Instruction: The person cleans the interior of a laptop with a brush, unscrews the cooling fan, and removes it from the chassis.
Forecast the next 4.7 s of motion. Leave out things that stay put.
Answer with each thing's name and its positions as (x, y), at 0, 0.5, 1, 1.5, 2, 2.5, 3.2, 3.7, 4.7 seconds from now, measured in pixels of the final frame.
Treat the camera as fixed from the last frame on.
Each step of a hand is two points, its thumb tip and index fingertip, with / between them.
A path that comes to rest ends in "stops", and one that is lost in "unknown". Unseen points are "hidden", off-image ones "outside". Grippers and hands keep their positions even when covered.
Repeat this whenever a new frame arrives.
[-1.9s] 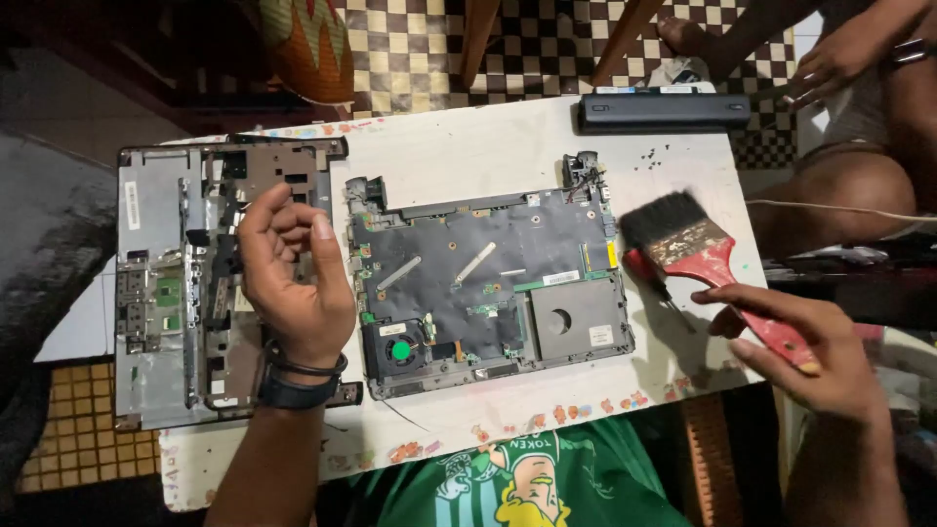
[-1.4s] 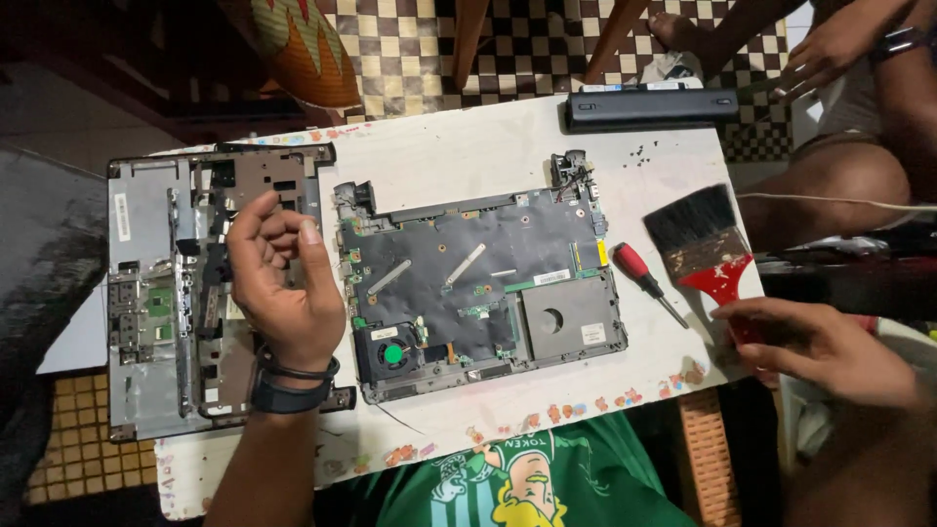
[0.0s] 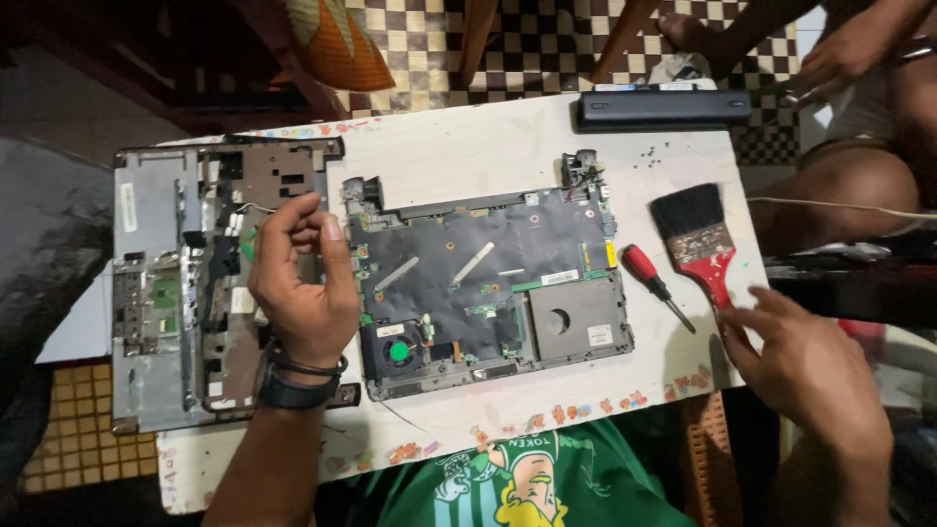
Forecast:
red-handled screwdriver: (657, 287) (643, 270) (605, 284) (495, 307) (487, 307) (481, 307) (482, 301) (424, 297) (400, 300)
left hand: (326, 224)/(315, 200) (334, 222)/(323, 198) (342, 226)/(338, 204) (420, 267)/(404, 274) (399, 265)/(386, 283) (403, 270)/(388, 292) (400, 261)/(380, 278) (391, 257)/(376, 272) (381, 247)/(366, 250)
right hand: (726, 340)/(721, 314) (630, 289)/(649, 249) (607, 289)/(652, 256) (502, 302)/(536, 276) (494, 300)/(529, 276) (491, 300)/(527, 275) (497, 292)/(526, 263) (439, 299)/(454, 262) (410, 306)/(416, 273)

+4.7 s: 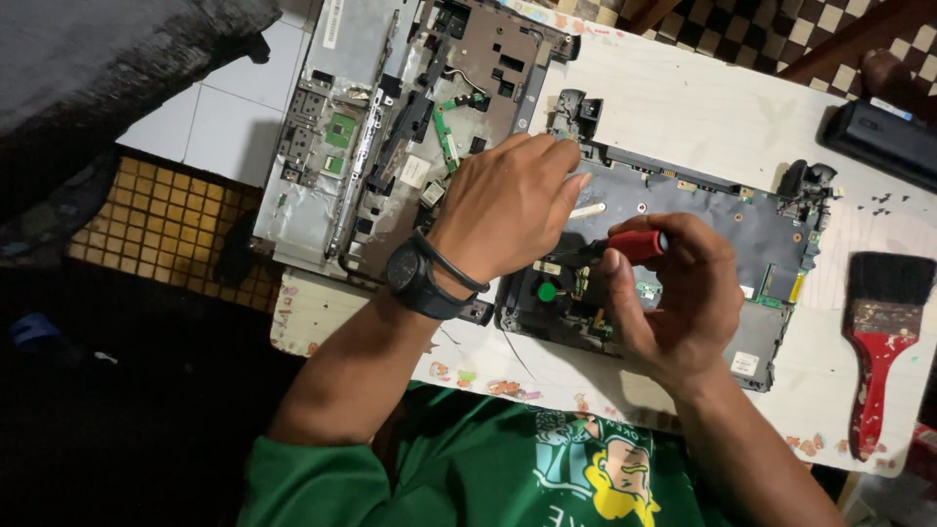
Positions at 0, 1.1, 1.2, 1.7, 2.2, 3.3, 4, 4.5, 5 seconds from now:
red-handled screwdriver: (612, 246) (590, 253) (592, 254) (577, 252) (581, 246) (590, 254) (585, 253) (591, 254) (593, 249)
left hand: (579, 180)/(563, 175) (581, 270)/(544, 260) (581, 271)/(542, 260) (566, 268)/(562, 261) (590, 288)/(557, 258) (578, 269)/(605, 242) (579, 266)/(584, 249) (586, 269)/(598, 234) (573, 268)/(587, 236)
right hand: (614, 256)/(654, 226) (567, 254)/(625, 268) (572, 248)/(625, 269) (576, 263)/(582, 239) (567, 273)/(600, 240) (614, 286)/(602, 214) (614, 277)/(592, 246) (595, 291)/(589, 224) (604, 288)/(587, 227)

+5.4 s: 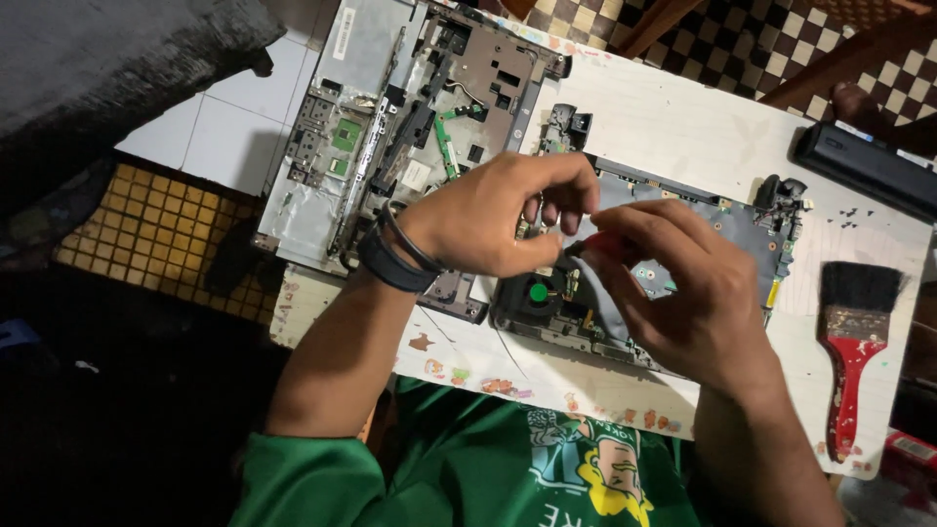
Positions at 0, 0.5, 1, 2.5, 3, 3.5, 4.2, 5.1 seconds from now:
red-handled screwdriver: (587, 247) (676, 259) (931, 318) hidden hidden hidden hidden hidden
left hand: (562, 239)/(590, 220) (578, 206)/(586, 196) (602, 242)/(613, 212) (597, 244)/(603, 216) (594, 247)/(600, 216) (595, 248)/(602, 216) (594, 251)/(597, 218) (590, 257)/(599, 219)
right hand: (587, 254)/(595, 224) (690, 268)/(710, 242) outside (886, 252)/(897, 248) (893, 257)/(867, 242) (894, 258)/(860, 248) (887, 216)/(884, 272) (868, 238)/(865, 259)

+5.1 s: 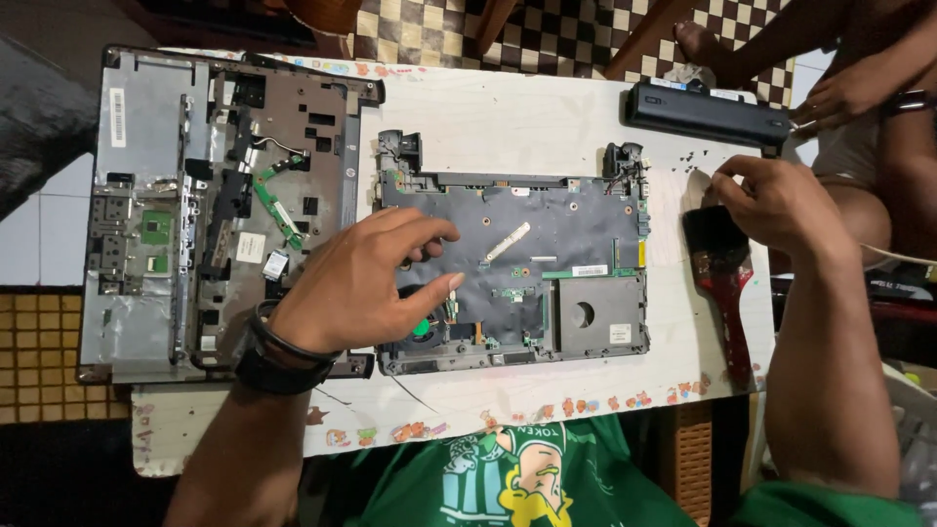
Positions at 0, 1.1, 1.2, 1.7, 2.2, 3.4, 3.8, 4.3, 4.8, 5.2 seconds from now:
red-handled screwdriver: hidden (715, 191) (695, 203) (632, 300) (612, 333) (585, 324) (578, 328) (574, 329) (526, 327) (500, 321)
left hand: (454, 283)/(455, 239) (424, 247)/(428, 231) (424, 250)/(424, 236) (439, 271)/(438, 250) (424, 365)/(391, 302) (419, 349)/(394, 295) (421, 354)/(395, 295) (422, 352)/(394, 300) (418, 327)/(450, 290) (423, 297)/(444, 288)
right hand: (714, 176)/(720, 194) (712, 204)/(689, 225) (692, 212)/(667, 229) (653, 275)/(614, 233) (610, 318)/(561, 267) (541, 318)/(521, 298) (537, 321)/(516, 299) (544, 316)/(515, 311) (480, 308)/(493, 309) (460, 302)/(480, 310)

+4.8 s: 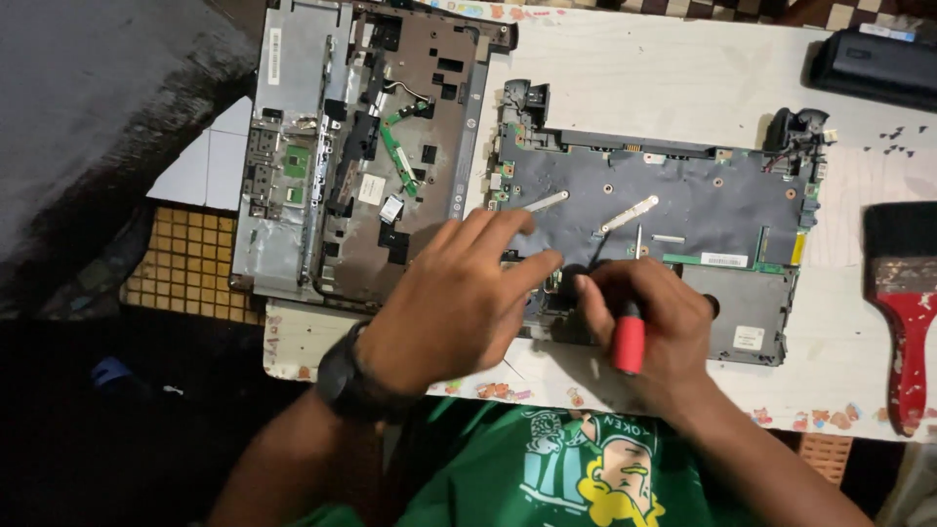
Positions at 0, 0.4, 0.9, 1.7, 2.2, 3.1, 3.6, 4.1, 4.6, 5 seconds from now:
red-handled screwdriver: (631, 310) (602, 299) (598, 296) (596, 298) (597, 299) (595, 299) stops
left hand: (514, 291)/(553, 258) (523, 261)/(546, 255) (526, 263)/(546, 256) (533, 259)/(548, 251) (535, 263)/(555, 249) (535, 262)/(547, 253) (532, 266)/(547, 253) stops
right hand: (582, 282)/(596, 285) (560, 272)/(580, 284) (559, 273)/(571, 282) stops

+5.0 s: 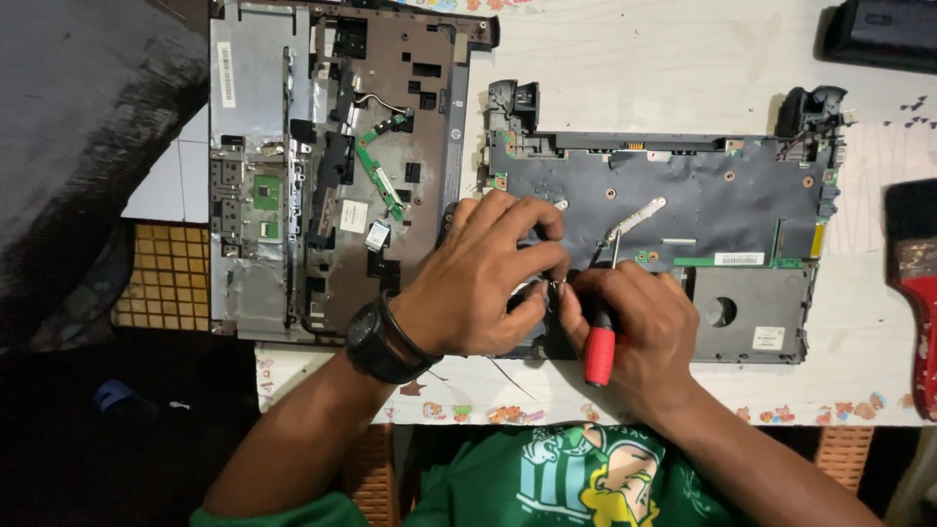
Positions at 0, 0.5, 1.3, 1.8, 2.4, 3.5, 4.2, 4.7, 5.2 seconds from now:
red-handled screwdriver: (603, 321) (604, 322) (605, 322) (602, 322) (681, 338) (824, 314) (827, 319) (815, 299) (832, 281)
black laptop cooling fan: (523, 300) (523, 300) (523, 300) (523, 300) (523, 300) (588, 255) (649, 244) (590, 219) (580, 212)
left hand: (535, 290)/(545, 279) (535, 289)/(549, 277) (539, 295)/(548, 277) (537, 288)/(548, 275) (557, 338)/(551, 262) (621, 305)/(591, 191) (635, 230)/(698, 225) (562, 212)/(636, 205) (551, 195)/(627, 194)
right hand: (565, 285)/(577, 292) (564, 285)/(576, 293) (566, 289)/(575, 292) (563, 283)/(574, 292) (647, 301)/(647, 278) (830, 329)/(826, 270) (858, 330)/(827, 270) (824, 298)/(838, 243) (817, 301)/(835, 256)

